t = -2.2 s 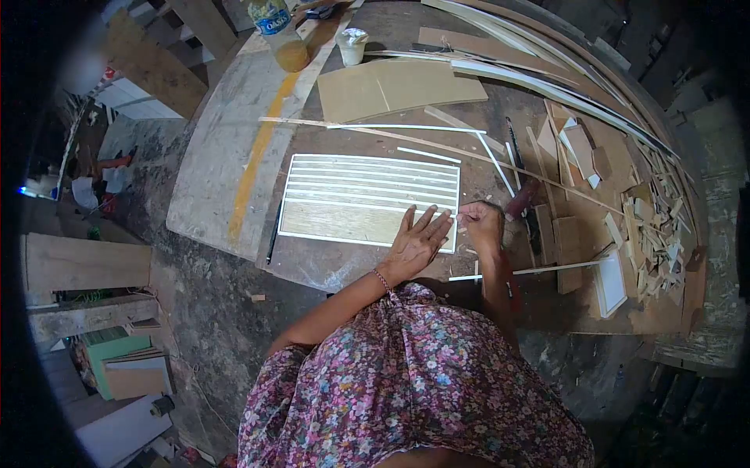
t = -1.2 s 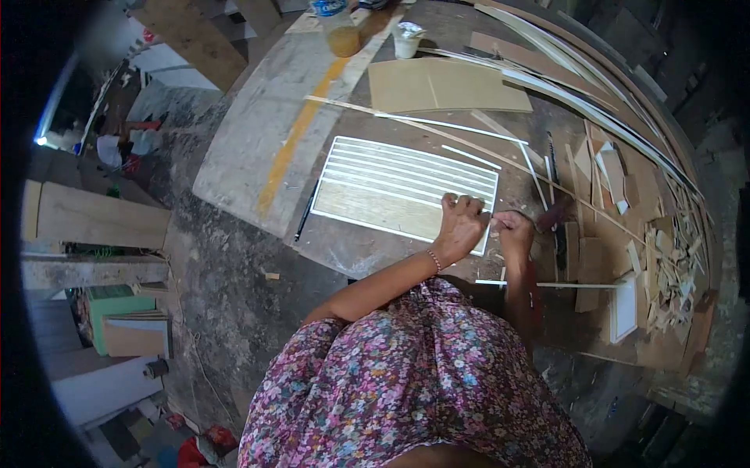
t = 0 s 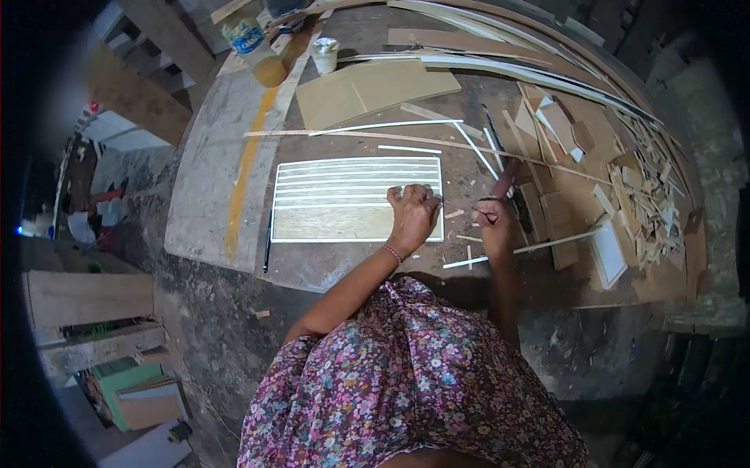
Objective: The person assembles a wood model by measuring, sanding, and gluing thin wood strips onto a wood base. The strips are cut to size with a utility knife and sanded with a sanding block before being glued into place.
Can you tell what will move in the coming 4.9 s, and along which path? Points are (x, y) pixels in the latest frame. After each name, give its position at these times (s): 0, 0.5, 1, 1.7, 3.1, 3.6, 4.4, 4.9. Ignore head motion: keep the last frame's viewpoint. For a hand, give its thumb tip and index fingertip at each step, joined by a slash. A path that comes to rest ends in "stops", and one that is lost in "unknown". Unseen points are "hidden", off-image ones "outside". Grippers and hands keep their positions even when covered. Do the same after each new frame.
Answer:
thin white wood strip: (357, 205) (360, 204) (360, 205) (358, 193) (334, 218) (341, 225) (318, 250) (314, 240)
maroon sanding block: (506, 179) (506, 179) (510, 177) (442, 200) (421, 205) (449, 188) (410, 206) (400, 216)
left hand: (438, 207)/(436, 202) (435, 209)/(436, 198) (437, 211)/(435, 203) (435, 193)/(432, 188) (398, 210)/(401, 206) (419, 216)/(421, 214) (379, 226)/(383, 222) (375, 218)/(373, 217)
right hand: (474, 213)/(480, 206) (510, 227)/(517, 221) (497, 184)/(521, 165) (450, 204)/(461, 183) (433, 215)/(428, 193) (455, 212)/(452, 187) (416, 223)/(410, 200) (410, 226)/(402, 205)

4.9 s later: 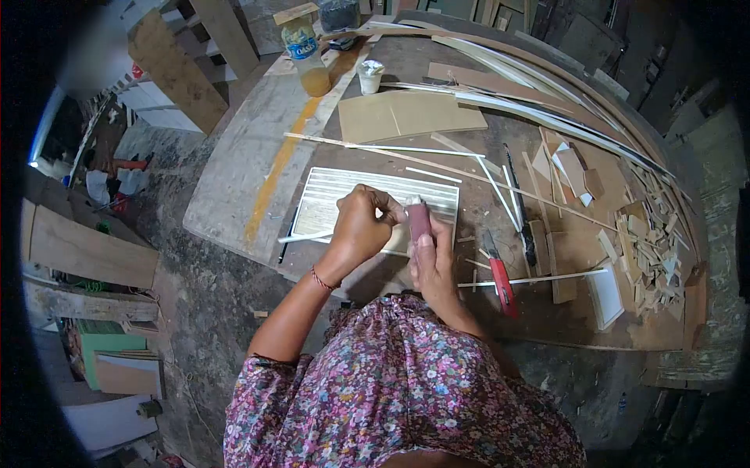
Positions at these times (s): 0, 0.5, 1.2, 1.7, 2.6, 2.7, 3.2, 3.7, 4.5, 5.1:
thin white wood strip: (341, 230) (347, 239) (335, 232) (344, 240) (346, 223) (350, 218) (357, 212) (379, 214) stops
maroon sanding block: (420, 226) (422, 211) (413, 228) (419, 213) (506, 217) (507, 217) stops
left hand: (398, 222)/(397, 220) (396, 224)/(398, 222) (393, 222)/(395, 220) (395, 224)/(396, 221) (405, 219)/(400, 216) (406, 218)/(402, 214) (417, 225)/(417, 223) (385, 226)/(364, 197) (377, 232)/(359, 208) (378, 234)/(363, 207)
right hand: (428, 231)/(424, 214) (425, 224)/(425, 207) (421, 230)/(421, 214) (422, 225)/(424, 209) (496, 213)/(506, 198) (485, 214)/(489, 203) (436, 223)/(432, 228) (472, 228)/(473, 233) (455, 227)/(456, 234) (454, 231)/(457, 235)

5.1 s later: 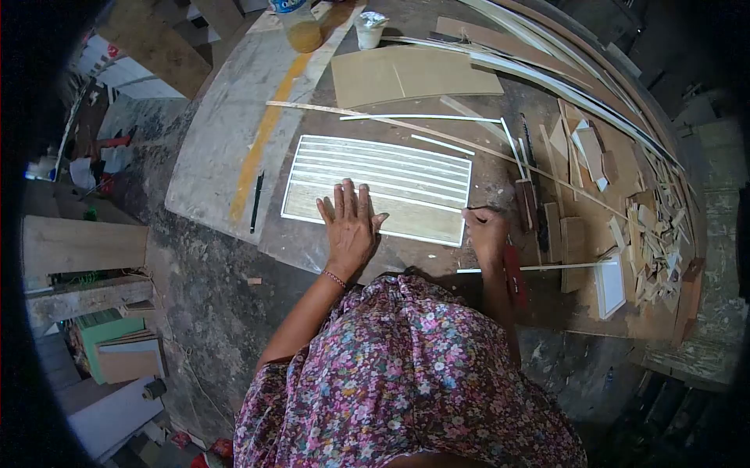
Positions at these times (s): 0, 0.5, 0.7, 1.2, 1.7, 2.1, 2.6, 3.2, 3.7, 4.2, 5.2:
thin white wood strip: (377, 194) (377, 195) (376, 194) (375, 194) (380, 195) (380, 194) (381, 193) (408, 175) (391, 260) (336, 273) (350, 277)
red utility knife: (513, 269) (513, 269) (513, 269) (513, 269) (513, 269) (513, 269) (513, 269) (517, 245) (508, 265) (460, 294) (431, 306)
left hand: (381, 215)/(363, 185) (389, 216)/(371, 182) (430, 234)/(433, 198) (436, 235)/(435, 200) (456, 214)/(460, 204) (456, 213)/(458, 205) (456, 213)/(457, 205) (471, 200)/(477, 193) (446, 264)/(447, 257) (398, 279)/(409, 273) (408, 285)/(422, 277)
right hand: (465, 212)/(468, 216) (465, 210)/(469, 216) (466, 212)/(470, 217) (465, 211)/(468, 217) (468, 211)/(467, 216) (467, 213)/(467, 215) (468, 213)/(467, 214) (509, 242)/(525, 227) (501, 268)/(505, 255) (453, 300)/(463, 283) (425, 311)/(434, 311)

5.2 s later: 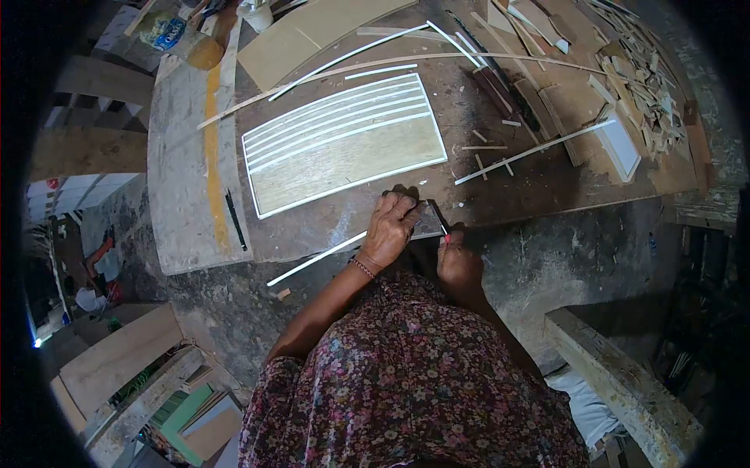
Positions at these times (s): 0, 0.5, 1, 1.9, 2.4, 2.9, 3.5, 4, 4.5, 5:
thin white wood strip: (348, 242) (347, 241) (347, 242) (351, 246) (347, 247) (347, 246) (347, 249) (362, 249) (355, 241) (355, 225)
red utility knife: (445, 234) (447, 233) (442, 230) (439, 226) (442, 222) (441, 222) (441, 219) (451, 217) (526, 144) (517, 135)
left hand: (411, 223)/(421, 207) (411, 222)/(421, 206) (409, 223)/(422, 205) (411, 218)/(422, 205) (412, 220)/(421, 205) (411, 220)/(422, 205) (411, 220)/(421, 206) (410, 217)/(415, 201) (395, 210)/(397, 190) (395, 216)/(370, 195)
right hand: (441, 242)/(452, 238) (443, 241)/(450, 238) (437, 243)/(453, 228) (436, 239)/(453, 224) (442, 238)/(452, 229) (442, 243)/(451, 236) (441, 235)/(448, 237) (454, 231)/(459, 229) (488, 126)/(494, 107) (425, 145)/(423, 151)

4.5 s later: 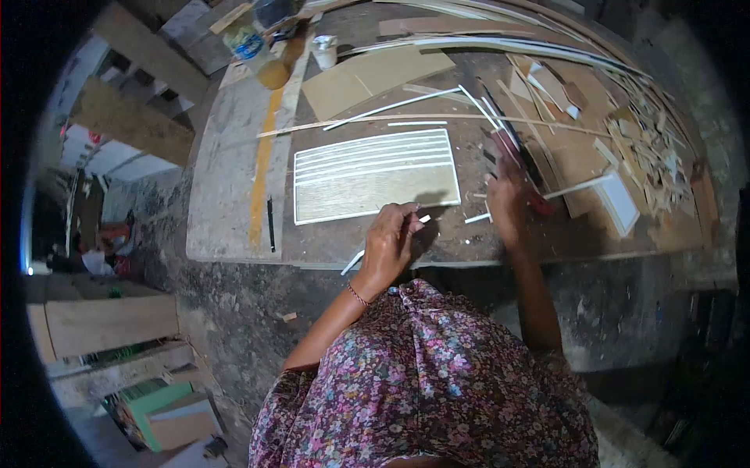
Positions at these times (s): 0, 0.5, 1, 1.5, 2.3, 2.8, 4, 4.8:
thin white wood strip: (377, 242) (380, 230) (380, 213) (374, 182) (369, 179) (370, 177) stops
left hand: (412, 224)/(416, 208) (411, 223)/(396, 202) (342, 226)/(354, 218) (346, 182)/(348, 188) (363, 190)/(333, 179) (360, 194)/(333, 181) (358, 193)/(334, 180) (443, 197)/(438, 170)
right hand: (494, 174)/(500, 159) (441, 179)/(439, 185) (463, 162)/(464, 168) (461, 165)/(465, 175) (450, 164)/(456, 175) (448, 167)/(454, 176) (447, 167)/(459, 172) (456, 172)/(457, 174)

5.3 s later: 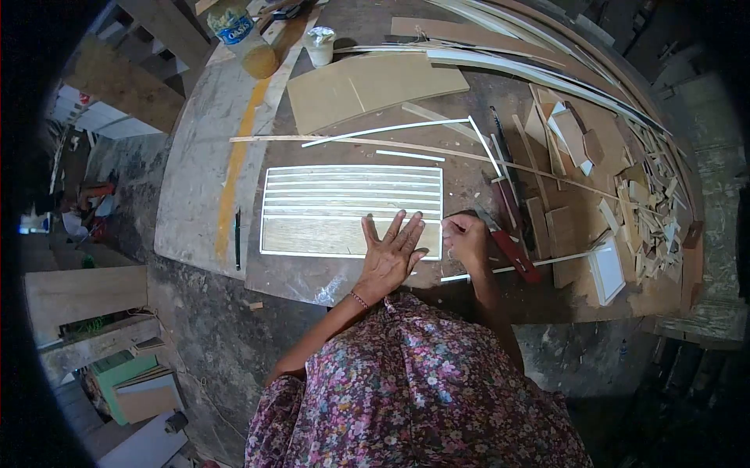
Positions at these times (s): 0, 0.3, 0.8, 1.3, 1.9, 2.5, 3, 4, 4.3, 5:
thin white wood strip: (353, 218) (352, 218) (353, 218) (352, 218) (353, 218) (353, 220) (356, 223) (349, 257) stops
red utility knife: (510, 248) (510, 248) (510, 248) (510, 248) (510, 248) (510, 248) (503, 244) (436, 316) (423, 315) (415, 312)
left hand: (423, 253)/(422, 226) (422, 253)/(421, 224) (422, 251)/(422, 224) (428, 234)/(431, 221) (432, 228)/(431, 219) (433, 230)/(435, 221) (436, 236)/(436, 229) (419, 287)/(427, 280) (418, 292)/(428, 284) (407, 292)/(424, 288)
right hand: (444, 223)/(444, 225) (444, 223)/(444, 225) (444, 221)/(445, 225) (444, 221)/(445, 224) (443, 221)/(444, 224) (445, 220)/(445, 223) (507, 253)/(514, 235) (424, 334)/(443, 321) (408, 331)/(421, 325) (399, 328)/(413, 327)

